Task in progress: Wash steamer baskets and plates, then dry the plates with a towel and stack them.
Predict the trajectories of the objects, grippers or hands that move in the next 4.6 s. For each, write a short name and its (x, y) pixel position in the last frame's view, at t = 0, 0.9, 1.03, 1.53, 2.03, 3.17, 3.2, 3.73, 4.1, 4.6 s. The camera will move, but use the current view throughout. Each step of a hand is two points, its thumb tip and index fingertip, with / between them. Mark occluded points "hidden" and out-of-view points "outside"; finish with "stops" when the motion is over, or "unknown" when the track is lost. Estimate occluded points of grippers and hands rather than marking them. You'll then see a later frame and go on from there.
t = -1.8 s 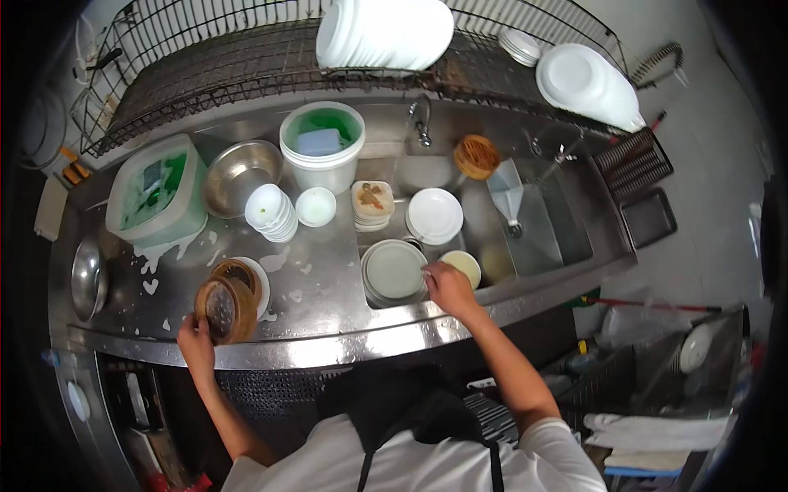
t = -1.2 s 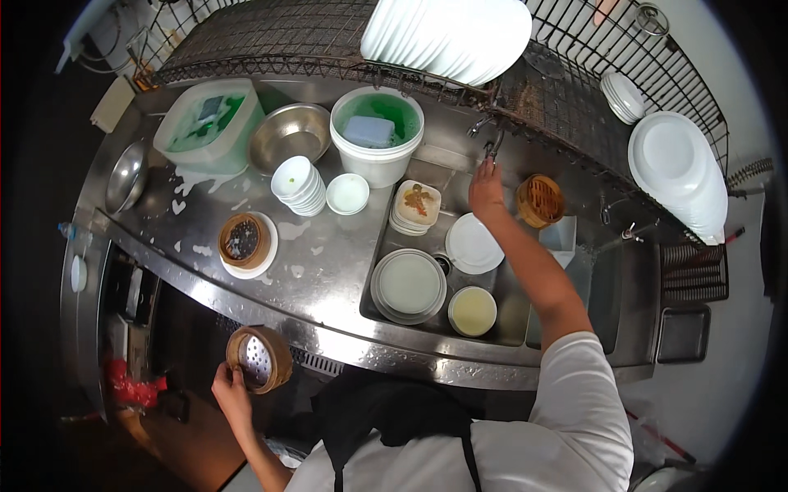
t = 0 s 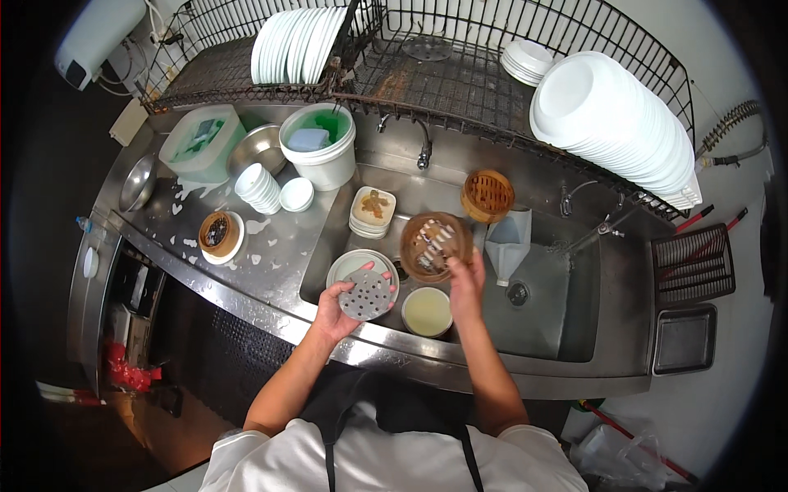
bamboo steamer basket: (436, 246) (428, 313) (426, 314) (422, 272) (400, 206) (410, 204) (408, 205) (405, 213) (451, 309) (474, 437)
perforated metal steamer disc: (366, 294) (292, 252) (294, 177) (333, 131) hidden hidden hidden hidden hidden hidden
curved chrome faucet spout: (416, 130) (416, 130) (416, 130) (421, 148) (400, 146) (400, 146) (400, 146) (400, 146) (406, 149) (409, 138)
left hand: (353, 281)/(375, 260) (264, 240)/(265, 242) (266, 169)/(273, 171) (428, 168)/(420, 152) (369, 131)/(378, 129) (404, 213)/(405, 210) (407, 213)/(410, 207) (386, 188)/(385, 183) (416, 155)/(433, 170) (407, 162)/(419, 172)
right hand: (453, 256)/(457, 238) (454, 311)/(441, 301) (453, 315)/(440, 304) (437, 272)/(434, 265) (418, 200)/(417, 199) (417, 198)/(413, 200) (421, 198)/(416, 199) (399, 215)/(418, 210) (474, 316)/(472, 308) (482, 462)/(487, 448)

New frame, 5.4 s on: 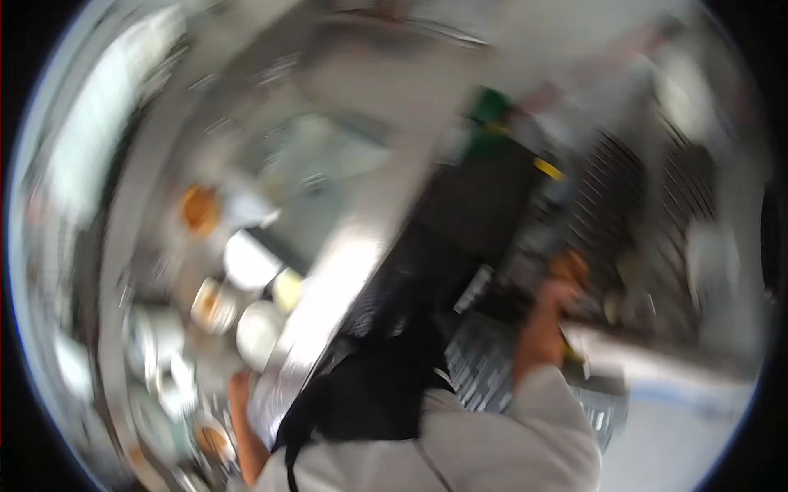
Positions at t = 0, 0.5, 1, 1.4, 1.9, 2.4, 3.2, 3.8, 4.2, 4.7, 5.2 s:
bamboo steamer basket: (569, 271) hidden hidden hidden hidden hidden hidden hidden (578, 328) stops
bamboo steamer basket: (213, 439) (213, 439) (218, 431) (205, 415) (169, 388) (180, 355) (221, 331) (533, 260) (591, 275) (606, 284) (606, 284)
perforated metal steamer disc: (200, 437) (200, 437) (214, 434) (202, 418) (200, 390) hidden hidden hidden hidden hidden hidden
left hand: (245, 365)/(252, 366) (225, 397)/(229, 397) (221, 442)/(228, 448) (211, 425)/(212, 425) (193, 370)/(197, 351) (125, 348)/(118, 350) (240, 323)/(235, 312) (231, 320)/(235, 313) (238, 304)/(236, 299) (197, 229)/(197, 237) (207, 238)/(209, 239)
right hand: (573, 272)/(567, 261) (483, 264)/(479, 264) (369, 304)/(376, 296) (227, 381)/(221, 361) (212, 383)/(192, 371) (220, 335)/(219, 308) (251, 311)/(261, 290) (532, 271)/(526, 263) (582, 284)/(577, 281) (476, 306)/(476, 298) (454, 281)/(455, 274)

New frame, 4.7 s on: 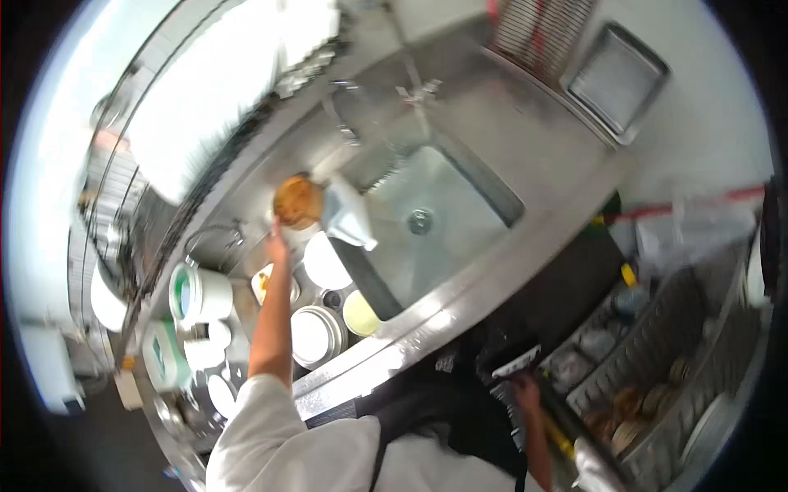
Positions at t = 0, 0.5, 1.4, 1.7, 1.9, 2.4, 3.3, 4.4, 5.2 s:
bamboo steamer basket: (298, 202) (283, 206) (593, 383) (607, 398) (607, 398) (607, 398) hidden hidden hidden
white towel: outside outside outside outside outside hidden outside (589, 405) (622, 112)
stack of white plates: (166, 145) (166, 145) (166, 145) (166, 145) (166, 145) (166, 145) (166, 145) (166, 145) (175, 131)
left hand: (279, 217)/(276, 222) (285, 224)/(287, 226) (420, 337)/(427, 316) (409, 340)/(416, 321) (442, 341)/(452, 322) (542, 411)/(560, 401) outside (430, 349)/(435, 336) (181, 112)/(137, 100)
right hand: (516, 380)/(519, 372) (511, 362)/(514, 354) (586, 384)/(579, 370) (584, 367)/(580, 362) (566, 361)/(565, 356) outside (606, 473)/(621, 463) (570, 381)/(589, 373) (432, 295)/(430, 287)

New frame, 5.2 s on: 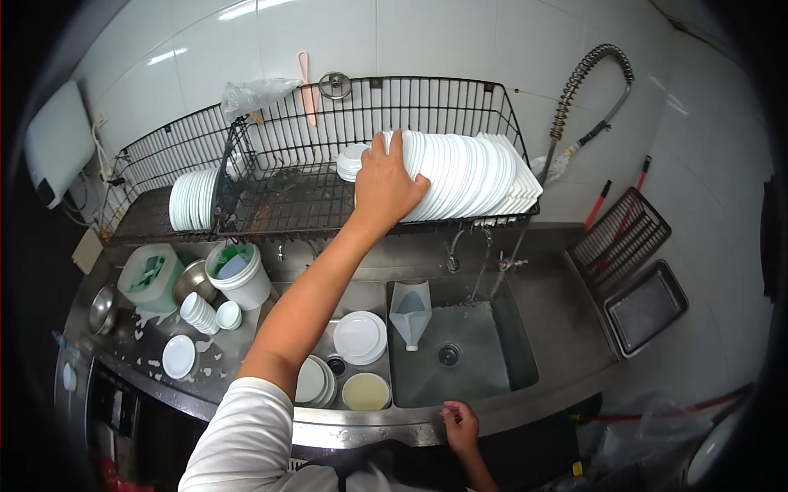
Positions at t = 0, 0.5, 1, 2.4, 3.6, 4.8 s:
white towel: (637, 330) (644, 173) (644, 173) hidden hidden hidden
stack of white plates: (396, 176) (340, 175) (342, 188) (339, 443) (313, 414) (318, 453)
stack of white plates: (446, 176) (446, 176) (446, 176) (446, 176) (424, 170) (298, 401)
left hand: (420, 174)/(398, 129) (348, 160)/(311, 133) (305, 176)/(289, 171) (305, 378)/(320, 404) (292, 345)/(290, 368) (273, 368)/(288, 372)
right hand: (449, 407)/(450, 402) (453, 384)/(452, 379) (410, 282)/(402, 282) (369, 402)/(372, 398) (405, 165)/(464, 145) (332, 438)/(322, 409)

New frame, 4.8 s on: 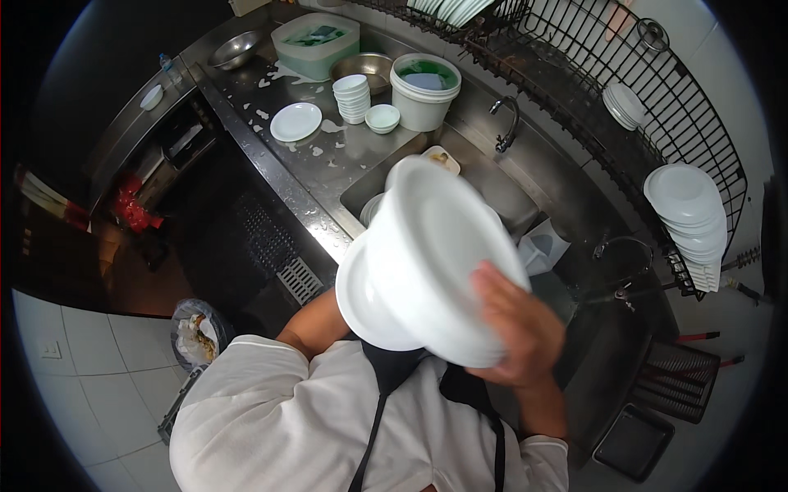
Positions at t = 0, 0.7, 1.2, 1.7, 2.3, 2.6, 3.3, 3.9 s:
stack of white plates: (367, 301) (371, 306) (370, 311) (357, 287) (356, 275) (354, 286) (347, 322) (199, 290)
stack of white plates: (446, 261) (373, 302) (369, 304) (357, 282) (356, 271) (355, 283) (347, 317) (206, 290)
stack of white plates: (683, 197) (683, 197) (683, 197) (680, 197) (686, 179) (692, 188) (544, 211) (310, 155)
left hand: (422, 199)/(445, 219) (370, 228)/(403, 218) (397, 216)/(416, 255) (379, 205)/(408, 232) (378, 199)/(408, 222) (368, 221)/(390, 206) (346, 235)/(384, 254) (176, 246)/(177, 243)
right hand: (465, 336)/(492, 300) (417, 356)/(403, 347) (649, 229)/(680, 220) (698, 189)/(729, 216) (683, 171)/(702, 199) (704, 194)/(703, 204) (602, 262)/(579, 223) (313, 140)/(323, 135)

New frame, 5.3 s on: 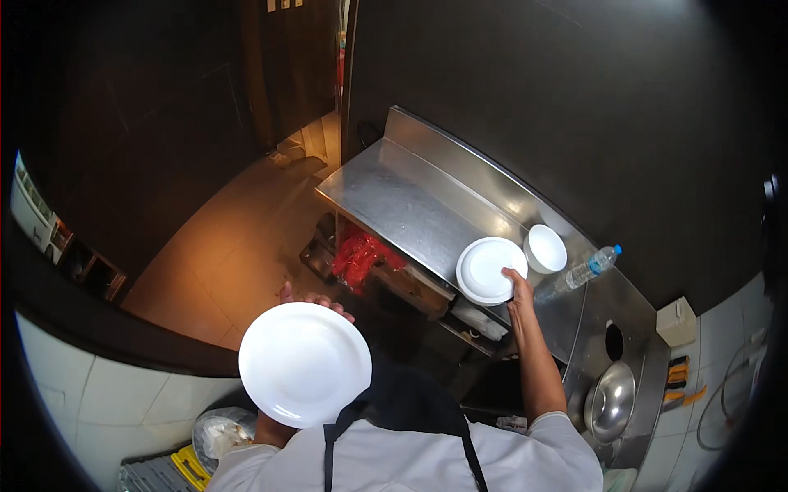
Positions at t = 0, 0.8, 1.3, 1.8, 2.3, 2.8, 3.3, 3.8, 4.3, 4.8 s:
stack of white plates: (305, 365) (361, 236) (414, 210) (450, 207) (472, 230) (477, 223) (473, 219) (477, 226) (477, 226) hidden
stack of white plates: (305, 363) (359, 234) (419, 203) (459, 211) (473, 229) (478, 222) (476, 217) (483, 211) (483, 211) hidden
stack of white plates: (491, 271) (475, 229) (452, 247) (452, 240) (452, 240) (452, 240) (452, 240) (452, 240) hidden hidden
left hand: (285, 290)/(309, 295) (332, 198)/(352, 192) (402, 172)/(421, 178) (464, 170)/(479, 188) (461, 199)/(465, 208) (463, 194)/(470, 211) (464, 191)/(474, 208) (453, 185)/(458, 197) (432, 317)/(429, 319) outside
right hand: (506, 264)/(508, 257) (472, 237)/(474, 222) (465, 257)/(463, 244) (476, 228)/(464, 231) (492, 241)/(484, 246) (499, 229)/(499, 237) (500, 219)/(494, 239) (494, 239)/(499, 257) (374, 479)/(363, 480) outside

